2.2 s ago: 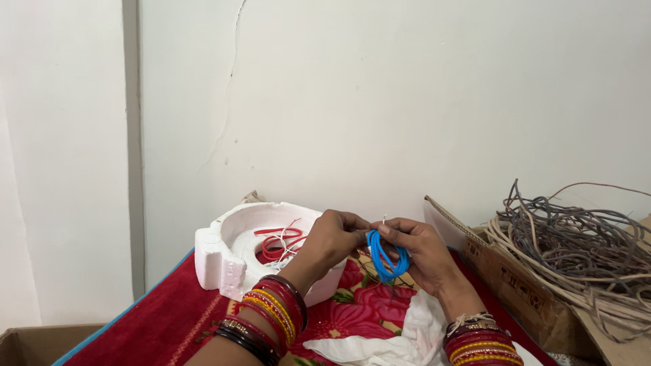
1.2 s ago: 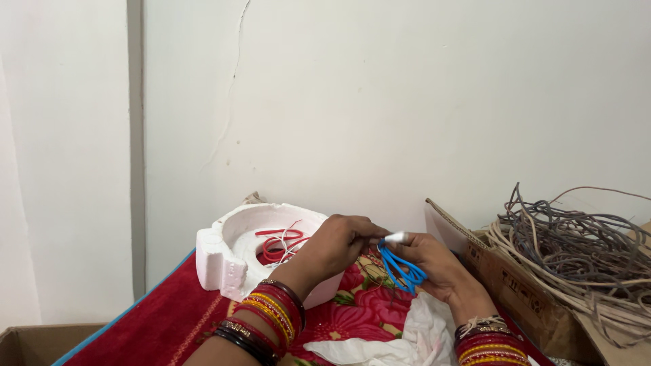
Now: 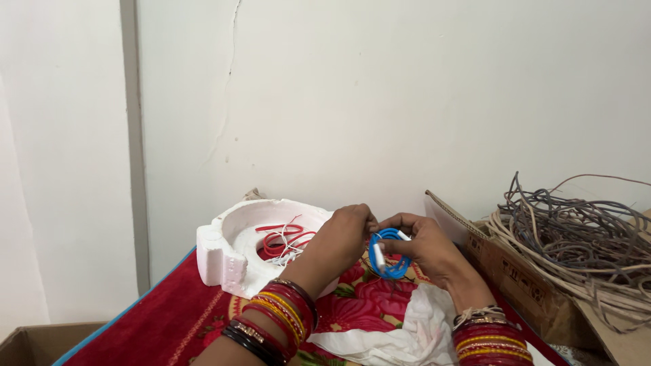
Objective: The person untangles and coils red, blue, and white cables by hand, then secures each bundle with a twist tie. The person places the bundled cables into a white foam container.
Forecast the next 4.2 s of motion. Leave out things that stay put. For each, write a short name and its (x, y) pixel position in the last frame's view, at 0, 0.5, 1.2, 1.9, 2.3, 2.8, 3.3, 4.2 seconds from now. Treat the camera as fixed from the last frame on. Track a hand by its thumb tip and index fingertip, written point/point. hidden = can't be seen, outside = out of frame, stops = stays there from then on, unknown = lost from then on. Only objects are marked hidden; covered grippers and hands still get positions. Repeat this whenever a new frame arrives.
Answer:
coiled blue cable with twist tie: (390, 253) (389, 248) (401, 258) (378, 237) (390, 238) (377, 239) (379, 242) (362, 231)
left hand: (369, 226)/(368, 223) (361, 218)/(363, 209) (366, 242)/(376, 235) (362, 224)/(360, 242) (364, 222)/(370, 214) (356, 230)/(349, 233) (361, 221)/(363, 216) (348, 218)/(350, 231)
right hand: (379, 246)/(375, 231) (378, 236)/(377, 225) (389, 242)/(381, 237) (370, 238)/(366, 225) (379, 231)/(378, 215) (370, 239)/(369, 230) (370, 232)/(372, 221) (372, 228)/(361, 219)

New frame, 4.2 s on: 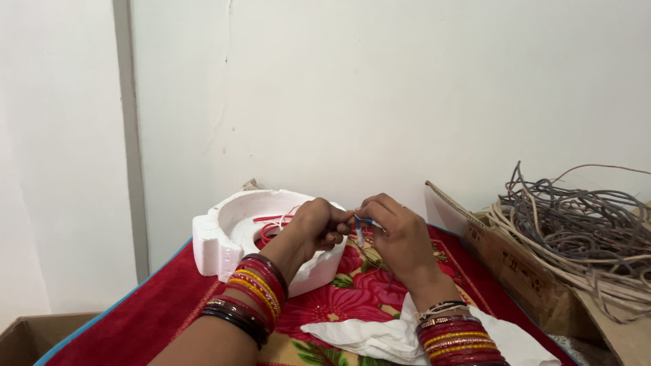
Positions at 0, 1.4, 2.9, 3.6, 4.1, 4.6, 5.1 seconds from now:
coiled blue cable with twist tie: (364, 224) (377, 234) (385, 238) (379, 218) (381, 227) (369, 226) (367, 226)
left hand: (351, 210)/(353, 224) (364, 206)/(356, 208) (368, 217)/(369, 207) (362, 208)/(362, 223) (376, 221)/(371, 203) (364, 196)/(366, 212) (364, 210)/(366, 206)
right hand: (374, 220)/(363, 211) (368, 224)/(368, 212) (373, 229)/(376, 212) (367, 220)/(367, 207) (383, 203)/(377, 203) (382, 208)/(377, 205) (384, 208)/(378, 193)

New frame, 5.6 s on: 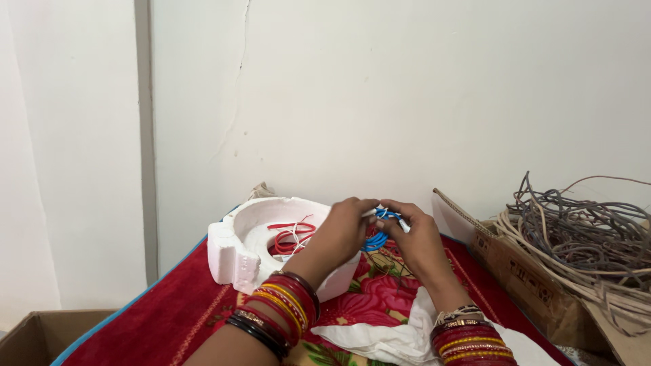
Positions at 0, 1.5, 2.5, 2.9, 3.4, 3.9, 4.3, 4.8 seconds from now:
coiled blue cable with twist tie: (379, 226) (377, 231) (347, 231) (333, 177) (315, 142) (270, 289) hidden hidden
left hand: (374, 217)/(379, 201) (373, 217)/(373, 211) (350, 210)/(342, 211) (330, 151)/(323, 155) (308, 114)/(301, 123) (307, 137)/(297, 145) (336, 173)/(343, 167) (264, 200)/(267, 199)
right hand: (380, 222)/(381, 203) (380, 216)/(376, 215) (365, 223)/(352, 213) (349, 168)/(335, 157) (322, 130)/(321, 119) (351, 108)/(348, 99) (380, 163)/(375, 156) (335, 233)/(339, 225)

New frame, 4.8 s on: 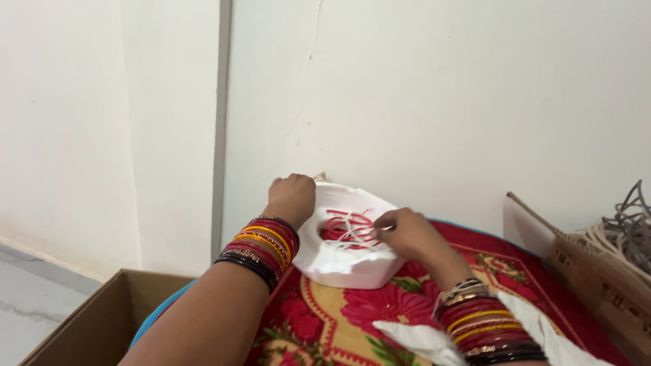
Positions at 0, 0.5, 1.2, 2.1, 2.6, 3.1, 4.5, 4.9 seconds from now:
red cable: (351, 227) (344, 242) (368, 208) (378, 217) (390, 214) (420, 207) (419, 200) (471, 199)
thin white cable: (352, 237) (352, 237) (345, 235) (355, 248) (356, 245) (353, 212) (353, 261) (353, 261)
left hand: (306, 196)/(309, 196) (325, 237)/(322, 226) (351, 188)/(349, 175) (362, 202)/(364, 199) (378, 220)/(372, 206) (321, 172)/(329, 165) (380, 233)/(382, 204) (354, 214)/(349, 215)
right hand: (374, 234)/(378, 228) (369, 242)/(362, 241) (367, 226)/(368, 221) (364, 221)/(372, 204) (386, 213)/(382, 216) (451, 207)/(441, 215) (464, 182)/(458, 182) (522, 194)/(526, 194)

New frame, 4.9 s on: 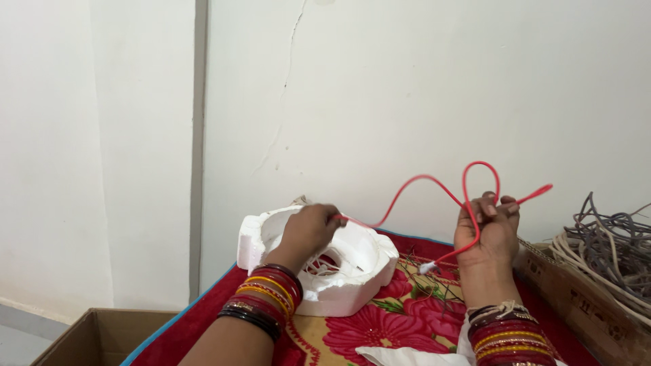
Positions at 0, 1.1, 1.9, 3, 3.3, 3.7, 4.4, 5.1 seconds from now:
red cable: (458, 201) (400, 237) (412, 278) (413, 272) (403, 262) (360, 230) (386, 229) (358, 198)
left hand: (345, 221)/(341, 222) (353, 199)/(363, 195) (379, 194)/(393, 211) (382, 213)/(389, 232) (380, 200)/(394, 213) (319, 160)/(332, 159) (378, 216)/(382, 237) (342, 174)/(356, 164)
right hand: (506, 194)/(509, 194) (425, 193)/(422, 182) (420, 195)/(412, 186) (396, 211)/(401, 204) (399, 209)/(391, 213) (354, 233)/(359, 250) (396, 216)/(398, 210) (369, 238)/(374, 236)

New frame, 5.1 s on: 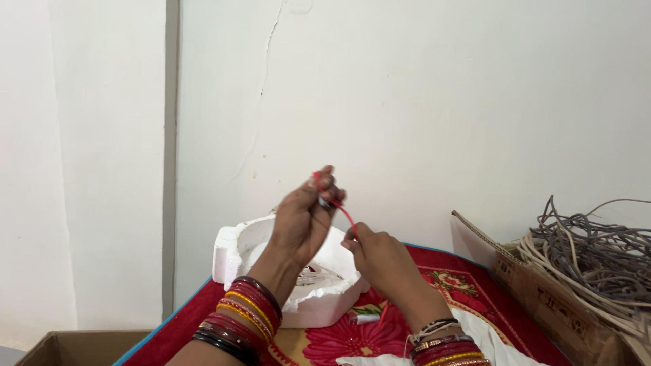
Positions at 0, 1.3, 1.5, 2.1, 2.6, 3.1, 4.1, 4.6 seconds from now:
red cable: (336, 203) (350, 206) (300, 195) (364, 217) (374, 218) (342, 215) (320, 218) (340, 214)
left hand: (319, 179)/(333, 169) (334, 195)/(346, 191) (285, 169)/(298, 163) (361, 212)/(355, 230) (361, 205)/(374, 222) (340, 191)/(346, 209) (313, 190)/(322, 200) (347, 213)/(352, 220)
right hand: (348, 242)/(353, 241) (358, 222)/(356, 215) (336, 254)/(336, 248) (365, 220)/(374, 213) (379, 222)/(373, 207) (333, 250)/(343, 247) (347, 230)/(346, 219) (349, 214)/(350, 213)

